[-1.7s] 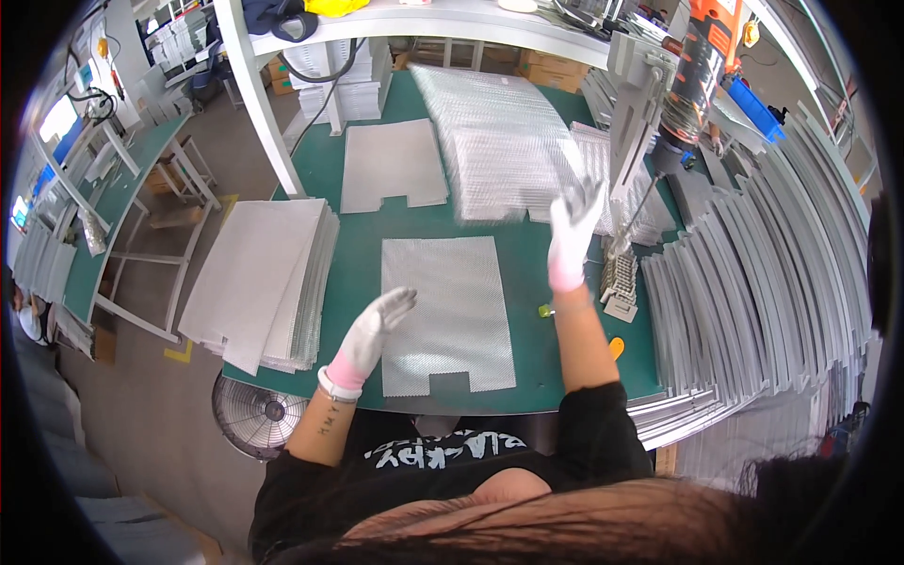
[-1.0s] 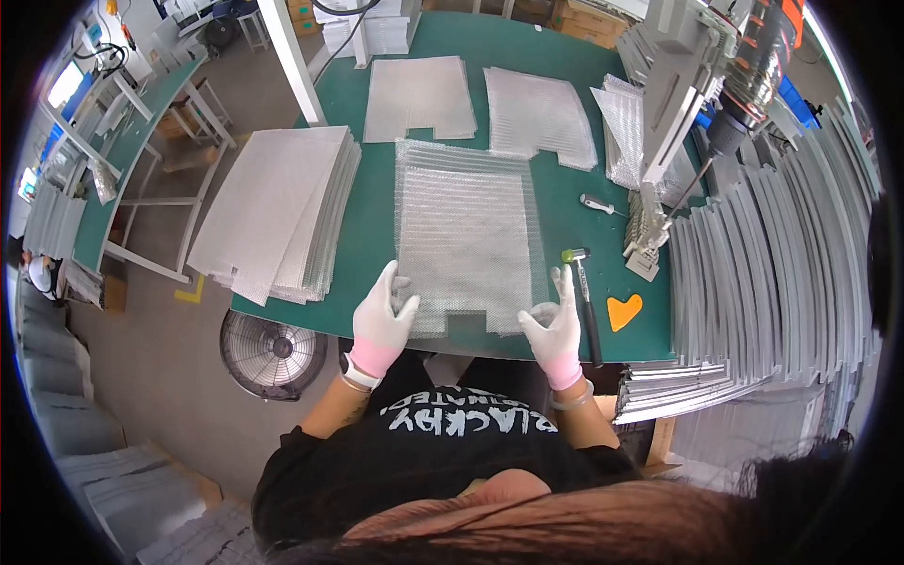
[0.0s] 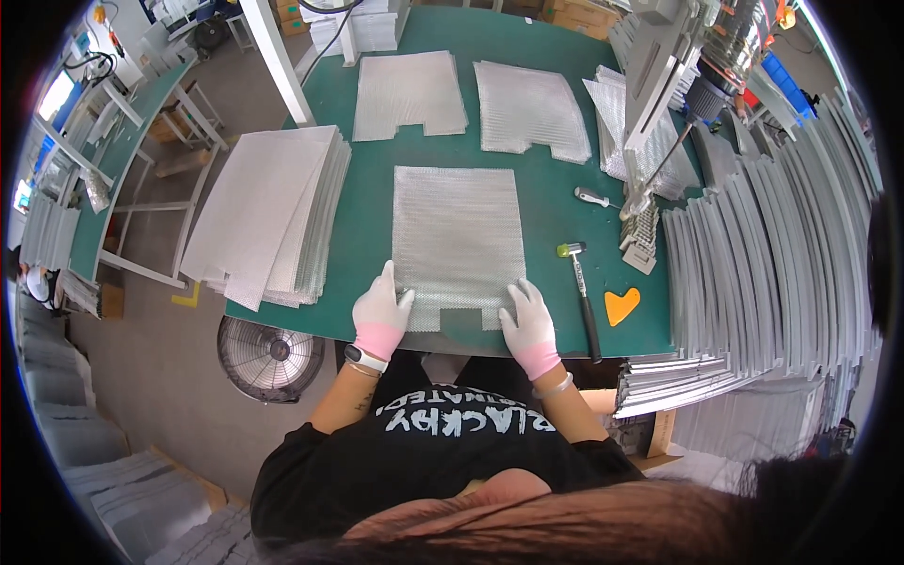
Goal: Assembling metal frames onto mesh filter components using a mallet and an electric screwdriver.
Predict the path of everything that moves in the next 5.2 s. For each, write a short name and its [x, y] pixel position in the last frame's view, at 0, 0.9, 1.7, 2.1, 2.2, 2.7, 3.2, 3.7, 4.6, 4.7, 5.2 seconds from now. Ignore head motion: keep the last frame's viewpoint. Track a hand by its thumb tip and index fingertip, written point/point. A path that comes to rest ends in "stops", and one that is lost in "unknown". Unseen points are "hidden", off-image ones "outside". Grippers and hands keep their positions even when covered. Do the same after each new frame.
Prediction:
notched metal mesh sheet: [410, 95] [410, 95] [410, 95] [404, 91] [403, 81] [439, 121] [459, 225] [460, 242] stops
notched metal mesh sheet: [636, 130] [636, 130] [636, 130] [636, 130] [636, 130] [636, 130] [636, 130] [636, 130] [639, 129] [641, 123] [440, 172]
left hand: [410, 293]/[388, 261] [415, 296]/[413, 270] [417, 295]/[413, 268] [416, 295]/[413, 268] [416, 295]/[412, 268] [413, 289]/[410, 263] [409, 298]/[379, 254] [417, 304]/[406, 273] [415, 293]/[404, 255] [410, 287]/[394, 246] [455, 274]/[450, 241]
right hand: [503, 310]/[513, 284] [442, 123]/[459, 117] [445, 121]/[465, 113] [452, 99]/[464, 90] [448, 81]/[462, 70] [547, 162]/[549, 140] [517, 303]/[524, 280] [514, 302]/[520, 281] [628, 174]/[662, 165] [634, 155]/[668, 155] [475, 303]/[524, 241]

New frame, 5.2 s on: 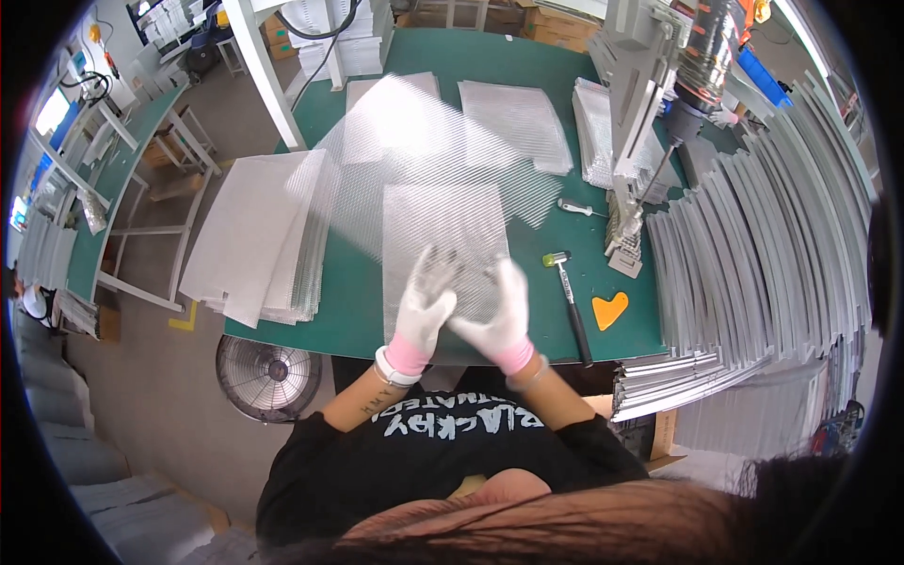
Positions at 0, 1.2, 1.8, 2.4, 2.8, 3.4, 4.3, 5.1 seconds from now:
notched metal mesh sheet: [424, 191] [444, 259] [444, 259] [443, 283] [443, 284] [444, 286] stops
gray-green plastic latch: hidden hidden hidden [621, 254] [544, 328] [460, 383] [450, 377] [447, 379]
left hand: [442, 287]/[436, 256] [412, 311]/[390, 272] [412, 309]/[390, 270] [410, 332]/[409, 300] [421, 390]/[432, 391] [420, 362]/[436, 368] [442, 377]/[450, 387] [443, 414]/[444, 407]
right hand: [463, 314]/[506, 252] [497, 299]/[513, 268] [496, 296]/[510, 269] [621, 272]/[629, 257] [549, 346]/[552, 344] [465, 383]/[462, 381] [470, 373]/[465, 380] [465, 379]/[454, 384]

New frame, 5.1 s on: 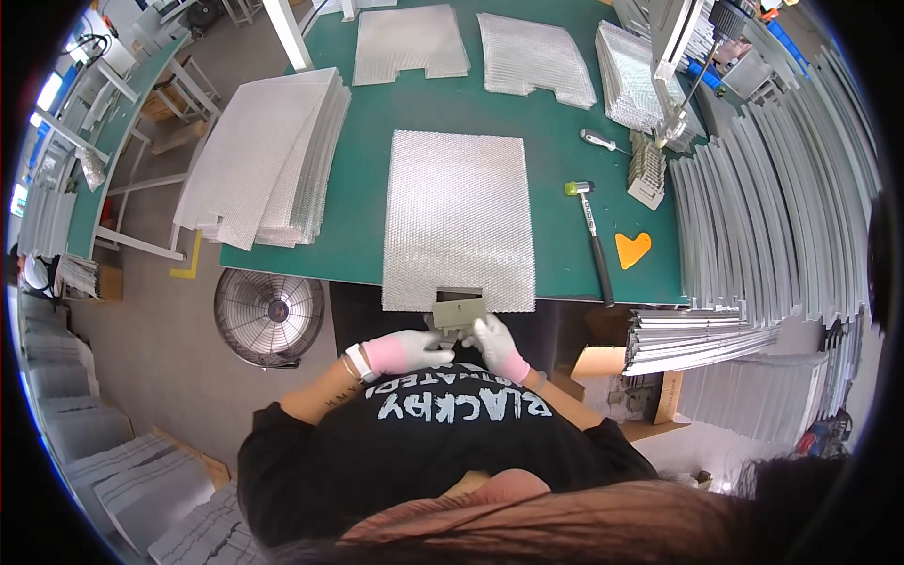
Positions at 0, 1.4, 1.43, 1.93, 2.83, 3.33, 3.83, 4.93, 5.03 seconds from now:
notched metal mesh sheet: [459, 219] [469, 244] [470, 243] [483, 184] [475, 185] [475, 185] [475, 185] [471, 199] [467, 179]
gray-green plastic latch: [458, 314] [506, 328] [505, 328] [491, 305] [461, 251] [461, 251] [461, 251] [435, 261] [436, 236]
bendable aluminum frame strip: hidden hidden hidden [709, 338] [529, 301] [592, 394] [521, 303] [526, 330] [524, 344]
left hand: [452, 352]/[453, 345] [500, 315]/[513, 282] [498, 312]/[512, 280] [492, 296]/[510, 271] [380, 278]/[410, 282] [376, 298]/[405, 314] [421, 266]/[407, 224] [483, 274]/[502, 273] [487, 243]/[505, 239]
right hand: [477, 315]/[464, 321] [518, 307]/[511, 302] [515, 306]/[507, 301] [641, 322]/[641, 317] [559, 330]/[547, 328] [754, 330]/[733, 337] [557, 185]/[555, 188] [529, 261]/[542, 239] [528, 277]/[548, 246]

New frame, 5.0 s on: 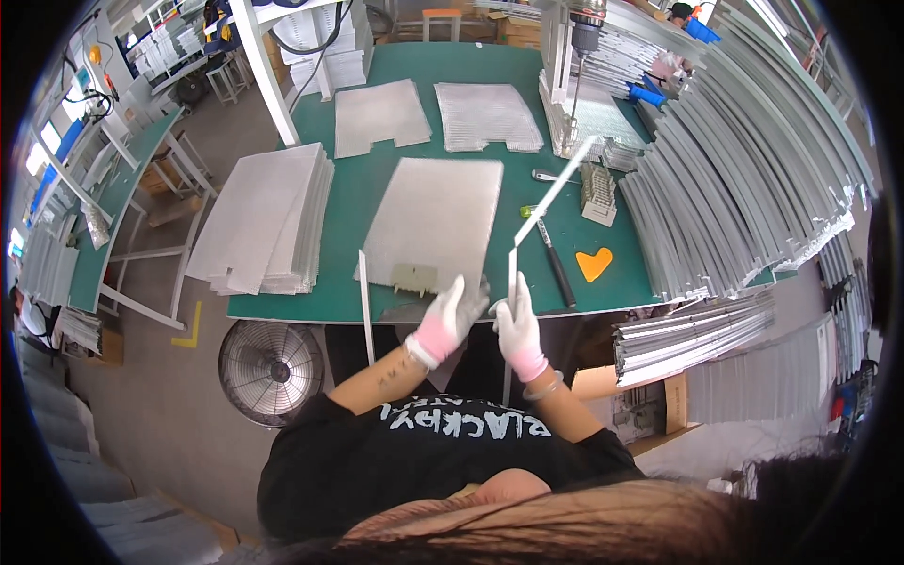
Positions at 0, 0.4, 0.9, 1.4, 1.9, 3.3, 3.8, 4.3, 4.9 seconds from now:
notched metal mesh sheet: [435, 226] [429, 205] [425, 211] [418, 214] [446, 183] [440, 44] [436, 89] [436, 163] [428, 178]
gray-green plastic latch: [415, 278] [427, 255] [427, 261] [427, 264] [456, 270] [432, 185] [437, 228] [425, 259] [422, 256]
bendable aluminum frame strip: [508, 364] [508, 342] [511, 339] [511, 335] [526, 344] [506, 249] [511, 253] [529, 242] [522, 243]
left hand: [460, 279]/[476, 275] [477, 246]/[486, 241] [480, 253]/[495, 253] [357, 256]/[363, 249] [382, 274]/[365, 239] [340, 185]/[332, 159] [363, 252]/[360, 236] [348, 212]/[351, 175] [344, 225]/[342, 205]
right hand: [501, 303]/[515, 274] [502, 289]/[500, 266] [495, 261]/[495, 241] [484, 252]/[487, 251] [519, 261]/[515, 256] [520, 180]/[539, 198] [515, 220]/[513, 206] [540, 189]/[538, 174] [539, 215]/[540, 206]

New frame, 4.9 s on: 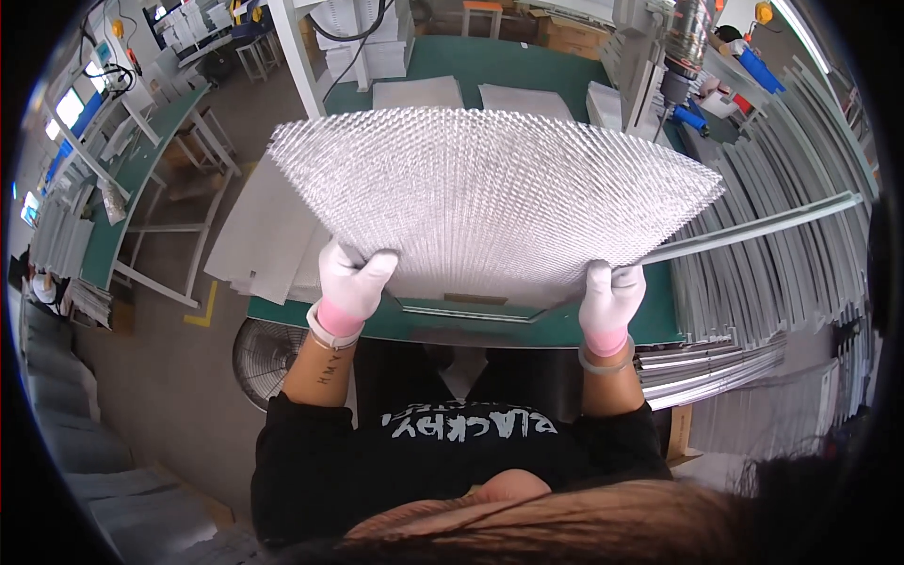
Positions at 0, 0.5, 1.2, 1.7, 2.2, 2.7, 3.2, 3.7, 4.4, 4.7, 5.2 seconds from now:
notched metal mesh sheet: [487, 212] [483, 272] [482, 244] [480, 252] [483, 317] [479, 406] [478, 387] [492, 305] [487, 383] [494, 255] [481, 226]
gray-green plastic latch: [475, 298] [468, 313] [468, 310] [469, 316] [475, 322] [481, 327] [472, 317] [472, 315] [472, 312] [472, 296] [466, 292]
bendable aluminum frame strip: [576, 294] [582, 288] [582, 259] [575, 273] [617, 308] [567, 369] [569, 354] [613, 292] [571, 342] [586, 264] [578, 239]
left hand: [389, 251]/[388, 228] [406, 290]/[404, 268] [431, 287]/[389, 248] [393, 278]/[377, 242] [404, 342]/[412, 325] [459, 354]/[473, 324] [396, 352]/[436, 338] [424, 326]/[418, 312] [422, 387]/[446, 363] [407, 249]/[402, 239] [408, 195]/[400, 182]
right hand: [594, 262]/[596, 251] [557, 283]/[558, 273] [551, 265]/[554, 249] [575, 252]/[575, 234] [611, 303]/[603, 298] [587, 446]/[583, 430] [584, 431]/[586, 400] [611, 295]/[594, 291] [597, 427]/[593, 396] [515, 296]/[573, 261] [535, 244]/[633, 205]

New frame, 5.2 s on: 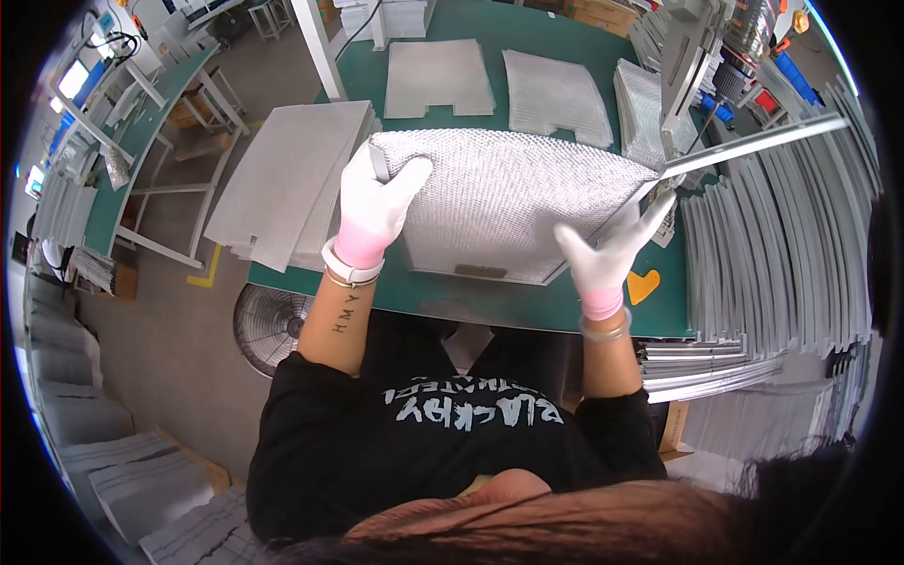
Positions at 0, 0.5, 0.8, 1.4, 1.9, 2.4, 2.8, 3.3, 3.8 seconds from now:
notched metal mesh sheet: [501, 202] [500, 183] [499, 185] [498, 235] [485, 343] [475, 365] [477, 338] [502, 240] [503, 228]
bendable aluminum frame strip: [605, 226] [608, 200] [611, 203] [623, 263] [580, 317] [572, 339] [579, 313] [613, 261] [603, 255]
left hand: [423, 163]/[416, 148] [443, 267]/[408, 225] [425, 269]/[408, 229] [419, 207]/[417, 193] [388, 363]/[420, 352] [408, 289]/[418, 278] [409, 273]/[408, 268] [412, 227]/[418, 206] [406, 206]/[408, 189]
right hand: [556, 225]/[662, 196] [561, 178]/[657, 162] [563, 185]/[656, 167] [580, 254]/[673, 233] [597, 390]/[608, 379] [579, 427]/[582, 416] [608, 385]/[602, 365] [623, 238]/[623, 230] [612, 212]/[704, 188]

